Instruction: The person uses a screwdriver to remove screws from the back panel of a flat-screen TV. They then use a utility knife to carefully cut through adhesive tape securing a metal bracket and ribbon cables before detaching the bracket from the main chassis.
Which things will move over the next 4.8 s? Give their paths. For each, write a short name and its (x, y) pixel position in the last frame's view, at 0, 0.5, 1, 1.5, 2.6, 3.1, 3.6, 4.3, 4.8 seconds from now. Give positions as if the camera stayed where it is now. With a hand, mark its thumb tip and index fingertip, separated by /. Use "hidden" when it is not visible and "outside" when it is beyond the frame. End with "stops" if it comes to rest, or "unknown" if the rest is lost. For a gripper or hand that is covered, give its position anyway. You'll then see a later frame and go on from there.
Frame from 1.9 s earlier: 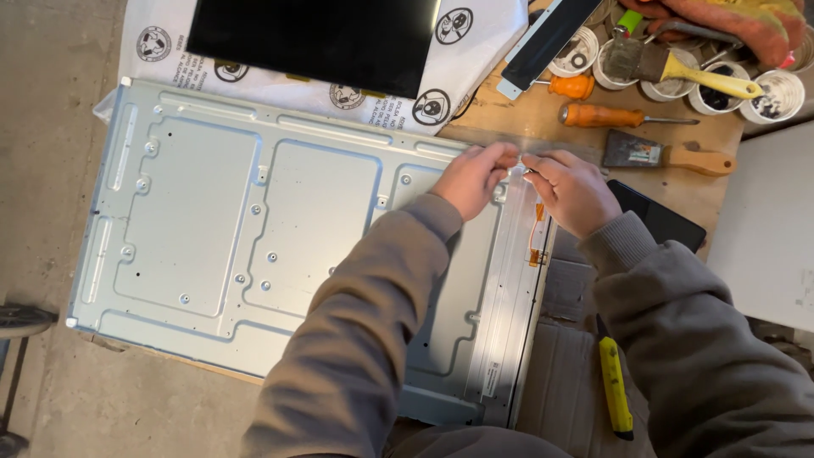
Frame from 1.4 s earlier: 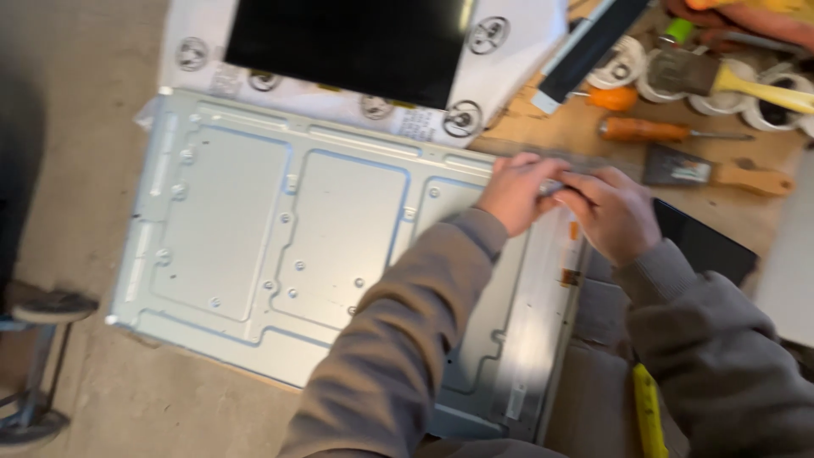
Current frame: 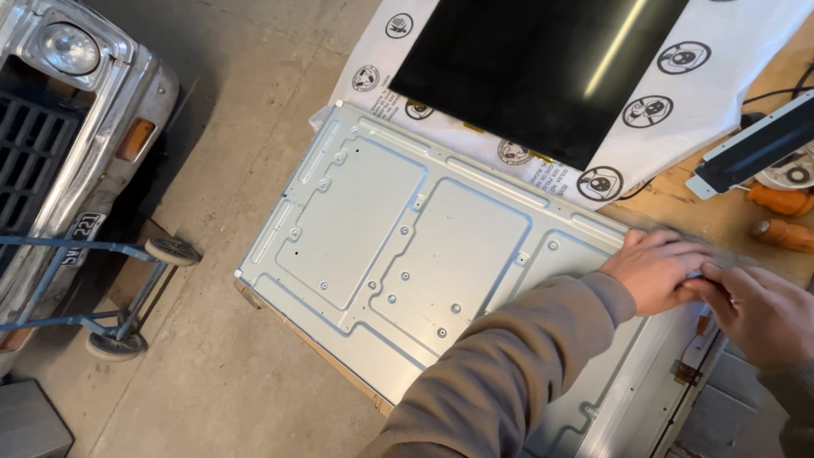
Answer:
small metal screwdriver bit: hidden (713, 275) hidden hidden (714, 270) (729, 276) (718, 272) (739, 279) (737, 284)
left hand: (699, 293)/(710, 267) (694, 286)/(707, 268) (692, 287)/(708, 269) (691, 288)/(700, 277) (679, 283)/(734, 237) (715, 287)/(729, 251) (710, 289)/(732, 244) (716, 294)/(726, 248) (704, 291)/(730, 249)
right hand: (691, 289)/(705, 269) (699, 278)/(726, 286) (701, 282)/(726, 290) (699, 285)/(723, 287) (748, 299)/(723, 277) (713, 294)/(725, 269) (731, 292)/(720, 285) (715, 294)/(728, 273) (740, 302)/(723, 288)

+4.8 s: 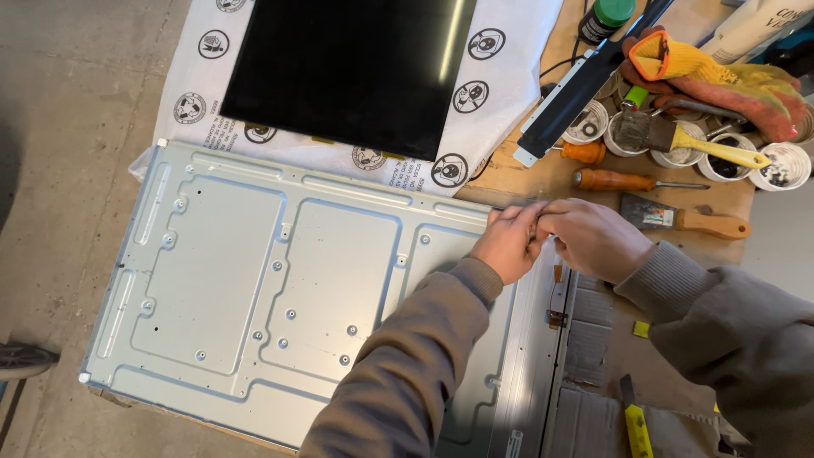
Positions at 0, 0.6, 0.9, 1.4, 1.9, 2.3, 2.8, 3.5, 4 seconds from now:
small metal screwdriver bit: (551, 231) (550, 236) (550, 236) (540, 235) (620, 270) (621, 268) (622, 265) (616, 261) (611, 258)
left hand: (536, 240)/(544, 201) (543, 241)/(543, 201) (535, 244)/(545, 201) (537, 249)/(547, 203) (542, 246)/(547, 239) (551, 241)/(546, 236) (471, 295)/(474, 290) (498, 284)/(501, 269) (592, 279)/(578, 230)
right hand: (556, 245)/(542, 237) (555, 245)/(545, 236) (558, 240)/(554, 233) (561, 249)/(553, 244) (627, 280)/(633, 269) (646, 297)/(651, 278) (631, 268)/(631, 258) (624, 267)/(625, 254) (611, 263)/(619, 251)

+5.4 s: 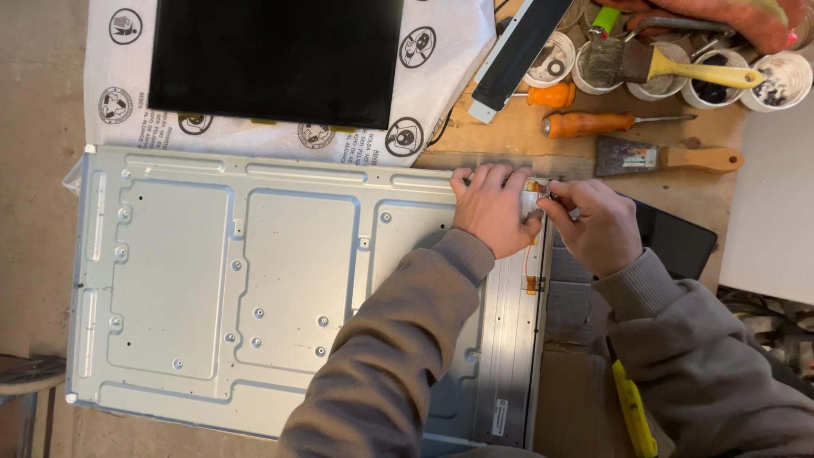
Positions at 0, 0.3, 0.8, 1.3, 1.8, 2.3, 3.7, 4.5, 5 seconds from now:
small metal screwdriver bit: (547, 195) (544, 196) (535, 200) (535, 202) (542, 195) (527, 200) (527, 199) (527, 203) (534, 201)
left hand: (535, 217)/(525, 171) (536, 217)/(531, 170) (541, 207)/(545, 185) (543, 206)/(536, 195) (547, 207)/(527, 198) (532, 213)/(537, 157) (527, 211)/(541, 156) (524, 213)/(539, 170) (531, 209)/(536, 174)
right hand: (543, 203)/(555, 189) (547, 205)/(549, 188) (542, 209)/(545, 189) (544, 212)/(539, 192) (541, 210)/(552, 197) (565, 209)/(532, 210) (550, 207)/(536, 198) (552, 209)/(540, 207) (548, 209)/(532, 194)

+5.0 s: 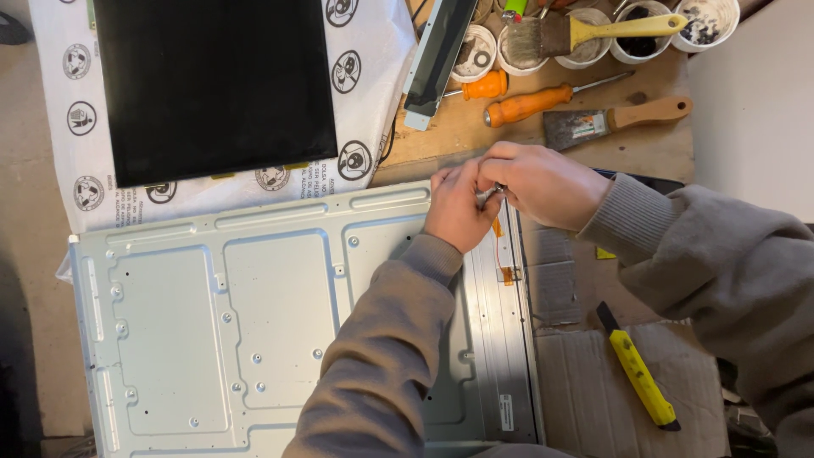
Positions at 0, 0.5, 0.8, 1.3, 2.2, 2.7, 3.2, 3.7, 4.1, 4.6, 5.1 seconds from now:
small metal screwdriver bit: (490, 192) (492, 189) (516, 179) (528, 232) (511, 245) (510, 245) (506, 241) (508, 241) stops
left hand: (496, 198)/(491, 163) (491, 199)/(491, 169) (491, 200)/(495, 187) (497, 189)/(495, 181) (407, 300)/(405, 293) (405, 287)/(406, 275) (502, 254)/(503, 221) (507, 260)/(505, 212) (508, 253)/(507, 218) (514, 251)/(505, 226) (513, 254)/(501, 215)
right hand: (505, 196)/(486, 186) (499, 198)/(491, 180) (521, 189)/(507, 181) (526, 243)/(520, 228) (519, 254)/(505, 235) (512, 256)/(504, 233) (508, 252)/(512, 227) (511, 246)/(511, 228) (511, 249)/(509, 233) (510, 254)/(508, 233) (515, 259)/(503, 232)

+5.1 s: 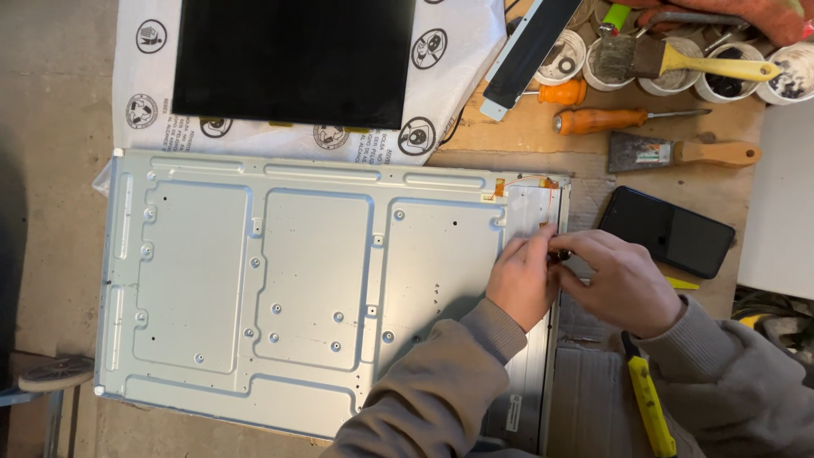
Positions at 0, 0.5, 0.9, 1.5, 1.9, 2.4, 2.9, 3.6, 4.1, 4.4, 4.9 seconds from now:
small metal screwdriver bit: (558, 256) (556, 260) (545, 261) (547, 269) hidden hidden hidden (541, 273) (536, 284) (552, 300) (583, 400)
left hand: (551, 266)/(550, 224) (553, 266)/(552, 222) (555, 264)/(549, 228) (548, 272)/(544, 230) (544, 274)/(545, 242) (539, 282)/(548, 247) (552, 281)/(564, 252) (554, 264)/(569, 247) (544, 265)/(555, 257) (539, 263)/(546, 259) (526, 267)/(547, 253)
right hand: (558, 270)/(552, 241) (564, 271)/(551, 250) (552, 275)/(557, 260) (551, 281)/(551, 271) (538, 282)/(540, 272) (533, 288)/(546, 283) (535, 289)/(547, 284) (529, 280)/(543, 274) (531, 292)/(531, 276) (560, 311)/(571, 301) (586, 416)/(593, 416)

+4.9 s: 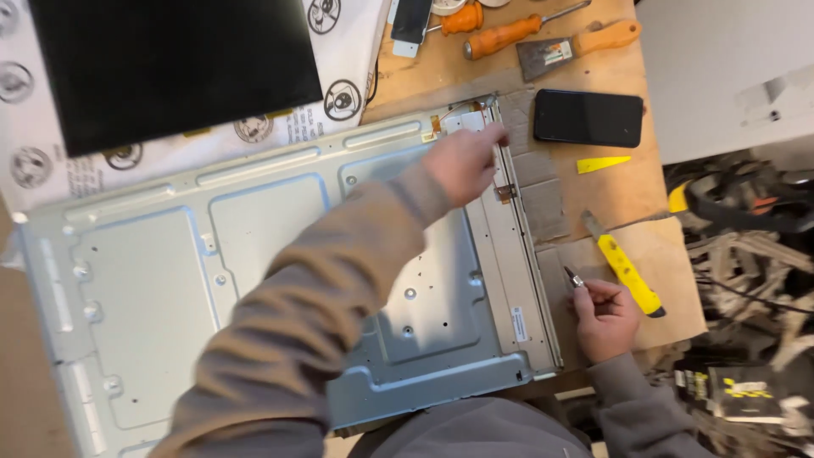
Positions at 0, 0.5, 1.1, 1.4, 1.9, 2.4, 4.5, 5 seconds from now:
small metal screwdriver bit: (574, 279) (561, 284) (564, 281) (558, 283) (554, 283) (556, 279) (535, 269) (535, 269)
left hand: (489, 165)/(502, 143) (404, 232)/(411, 220) (379, 228)/(388, 215) (441, 389)/(457, 370) (443, 424)/(440, 409) (506, 422)/(473, 419) unknown
right hand: (582, 290)/(587, 287) (565, 295)/(573, 288) (560, 293)/(573, 290) (550, 294)/(565, 301) (544, 294)/(559, 263) (549, 296)/(546, 268) (469, 109)/(460, 101) (480, 110)/(467, 101)

